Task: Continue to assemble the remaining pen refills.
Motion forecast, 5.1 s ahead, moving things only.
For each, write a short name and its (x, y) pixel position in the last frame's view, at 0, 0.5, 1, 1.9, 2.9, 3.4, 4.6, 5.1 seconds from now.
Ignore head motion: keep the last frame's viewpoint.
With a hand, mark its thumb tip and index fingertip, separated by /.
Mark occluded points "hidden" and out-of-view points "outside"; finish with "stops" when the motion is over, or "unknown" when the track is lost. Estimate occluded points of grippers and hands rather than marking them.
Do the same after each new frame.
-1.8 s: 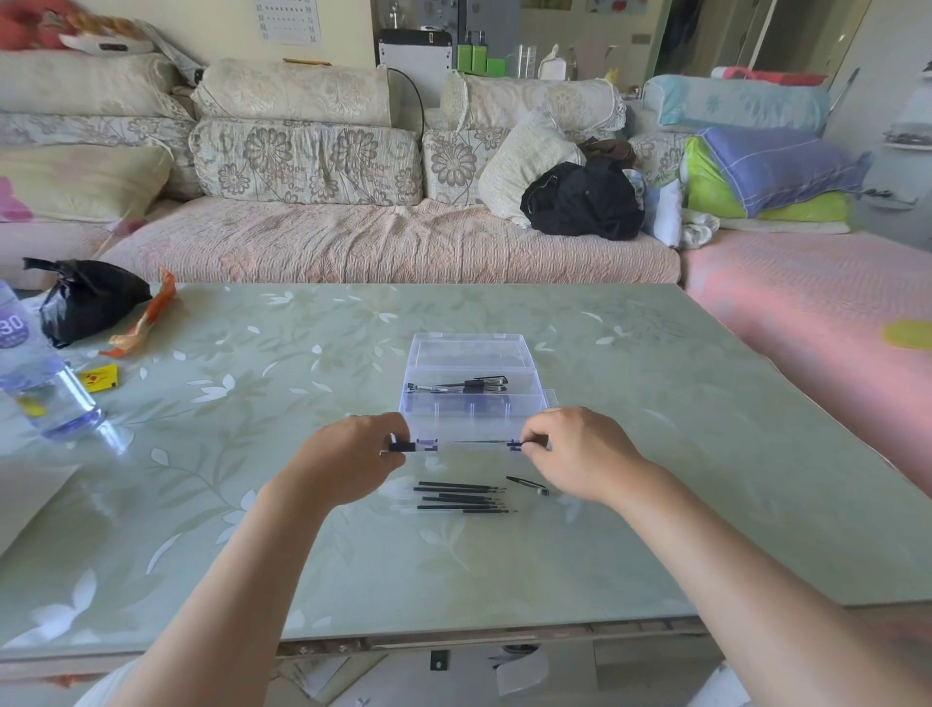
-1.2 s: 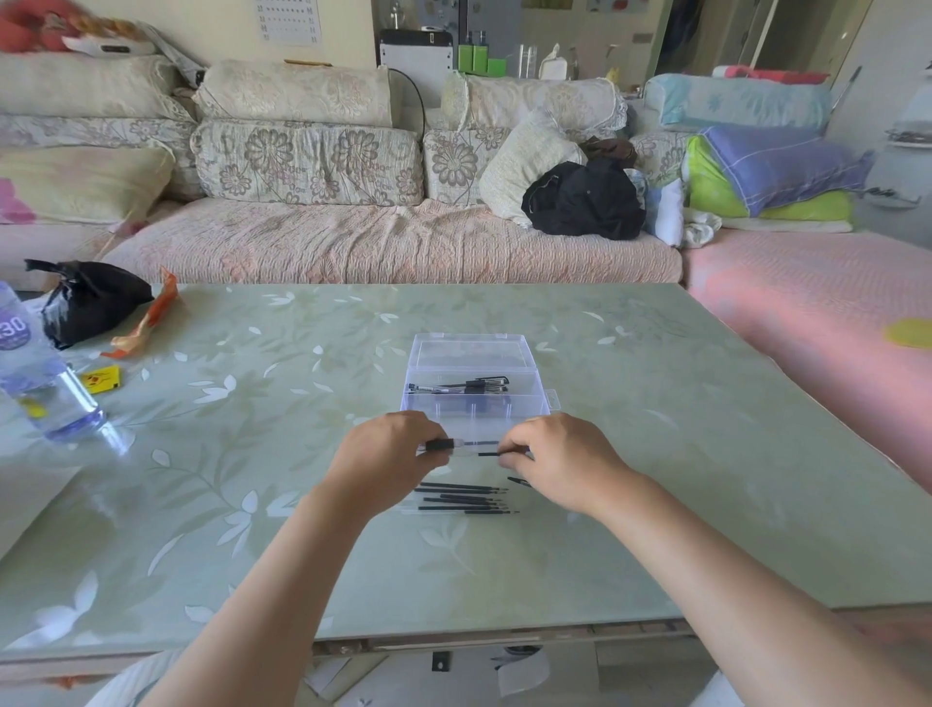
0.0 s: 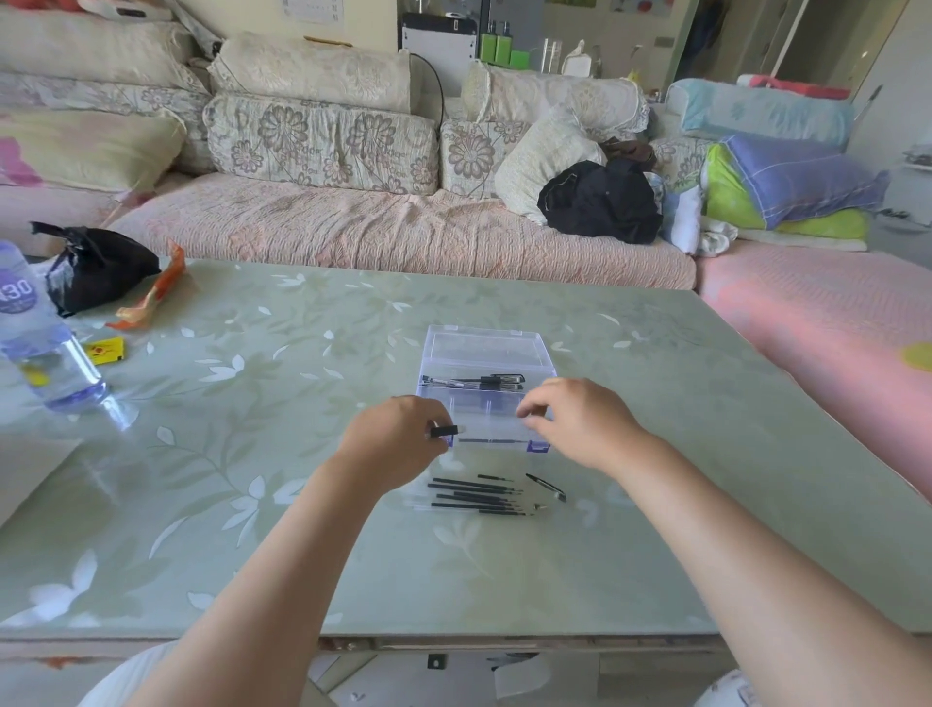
pen barrel with black grip: (440, 431) (433, 422) (435, 422) (422, 425) (427, 446) (440, 453) (473, 464) (465, 465)
black pen refill: (492, 440) (492, 440) (493, 443) (493, 404) (521, 441) (494, 453) hidden hidden
small metal pen tip: (536, 506) (536, 506) (536, 506) (536, 506) (536, 506) (536, 506) (538, 511) (527, 479)
left hand: (442, 434)/(448, 428) (439, 424)/(442, 415) (440, 425)/(443, 422) (439, 427)/(432, 433) (441, 443)/(464, 456) (452, 460)/(476, 463) (485, 471)/(508, 470) (479, 473)/(500, 473)
right hand: (528, 415)/(517, 415) (501, 433)/(497, 422) (491, 435)/(491, 422) (510, 393)/(500, 397) (544, 436)/(525, 440) (513, 455)/(517, 454) (545, 507)/(535, 500) (538, 481)/(536, 480)

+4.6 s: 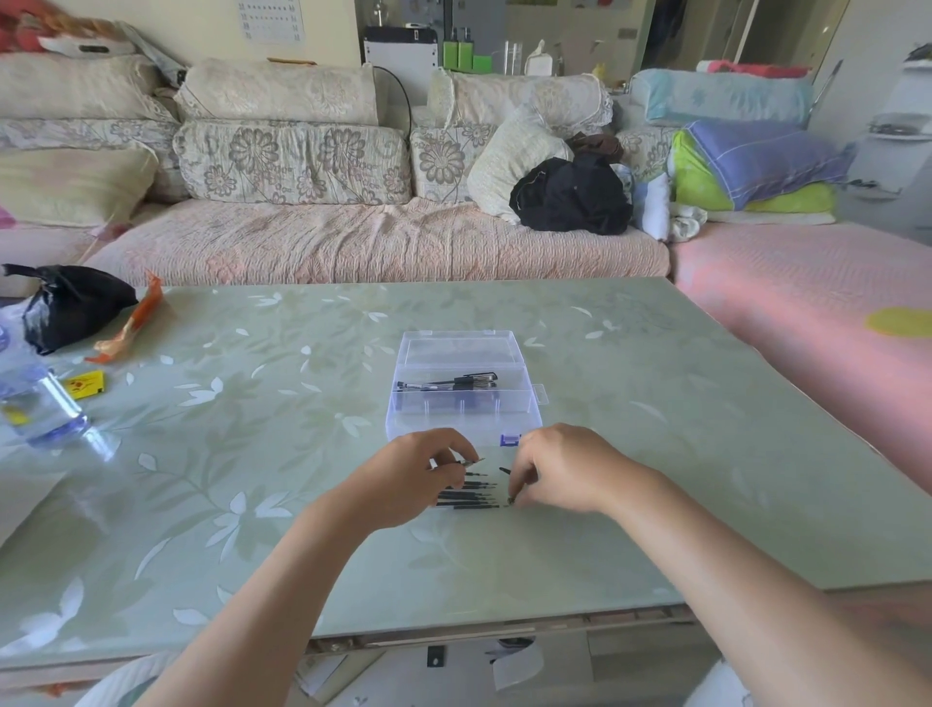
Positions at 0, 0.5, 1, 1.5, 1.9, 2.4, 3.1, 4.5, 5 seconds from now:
clear and black pen cap: (524, 475) (518, 473) (511, 471) (504, 469) (504, 472) (501, 470) (502, 471) (511, 459) (499, 460)
small metal pen tip: (511, 501) (498, 472) (488, 466) (471, 473) (467, 479) (467, 478) (468, 479) (473, 467) (474, 469)
left hand: (455, 467)/(476, 465) (450, 470)/(469, 468) (454, 473)/(472, 472) (457, 478)/(471, 482) (456, 490)/(459, 494) (457, 493)/(459, 494) (456, 493)/(457, 488) (445, 471)/(455, 472) (452, 471)/(460, 472)
right hand: (516, 497)/(507, 491) (507, 473)/(505, 472) (494, 467)/(495, 463) (472, 476)/(475, 476) (468, 479)/(475, 489) (466, 473)/(479, 489) (466, 477)/(478, 489) (509, 458)/(496, 460) (492, 462)/(481, 461)

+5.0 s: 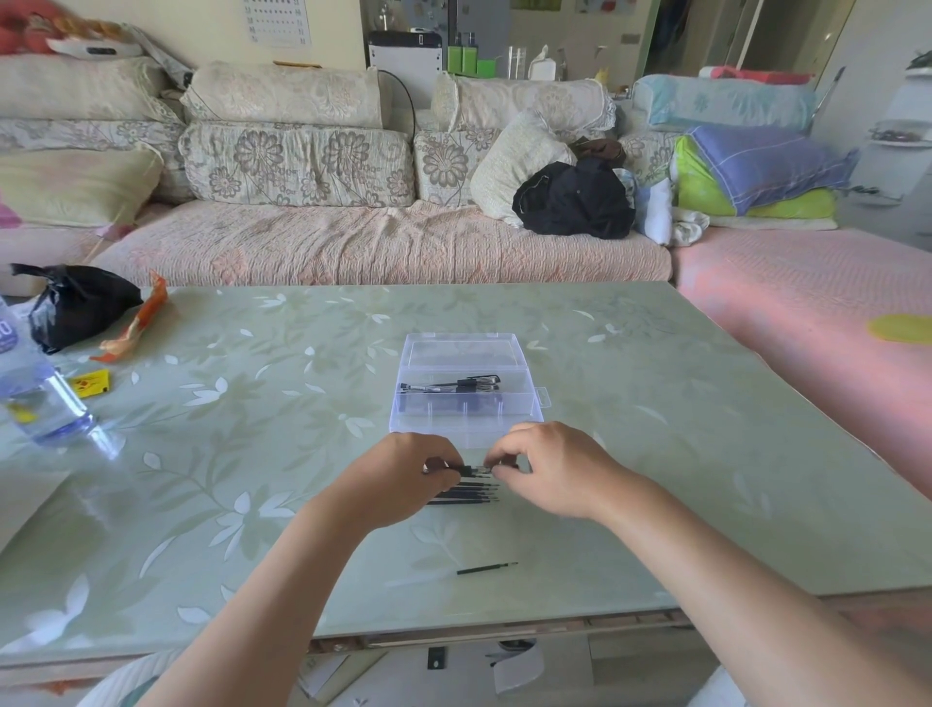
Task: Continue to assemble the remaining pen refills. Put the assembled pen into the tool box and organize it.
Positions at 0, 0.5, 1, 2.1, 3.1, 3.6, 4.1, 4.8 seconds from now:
pen barrel with black grip: (449, 466) (461, 462) (453, 438) (437, 384) (447, 387) stops
clear and black pen cap: (502, 462) (499, 457) (489, 436) (467, 389) (480, 385) stops
bunch of black pen refills: (462, 494) (462, 494) (462, 494) (462, 494) (451, 492) (449, 502) (448, 503) (447, 476)
left hand: (456, 473)/(464, 473) (450, 467)/(455, 479) (445, 442)/(457, 440) (430, 439)/(445, 411) (456, 551)/(435, 456) (433, 510)/(430, 497) (431, 497)/(420, 490) (433, 471)/(424, 472)
right hand: (496, 464)/(484, 463) (484, 459)/(478, 460) (475, 439)/(466, 443) (460, 386)/(453, 380) (480, 571)/(444, 479) (460, 498)/(454, 487) (455, 499)/(460, 488) (469, 461)/(462, 471)

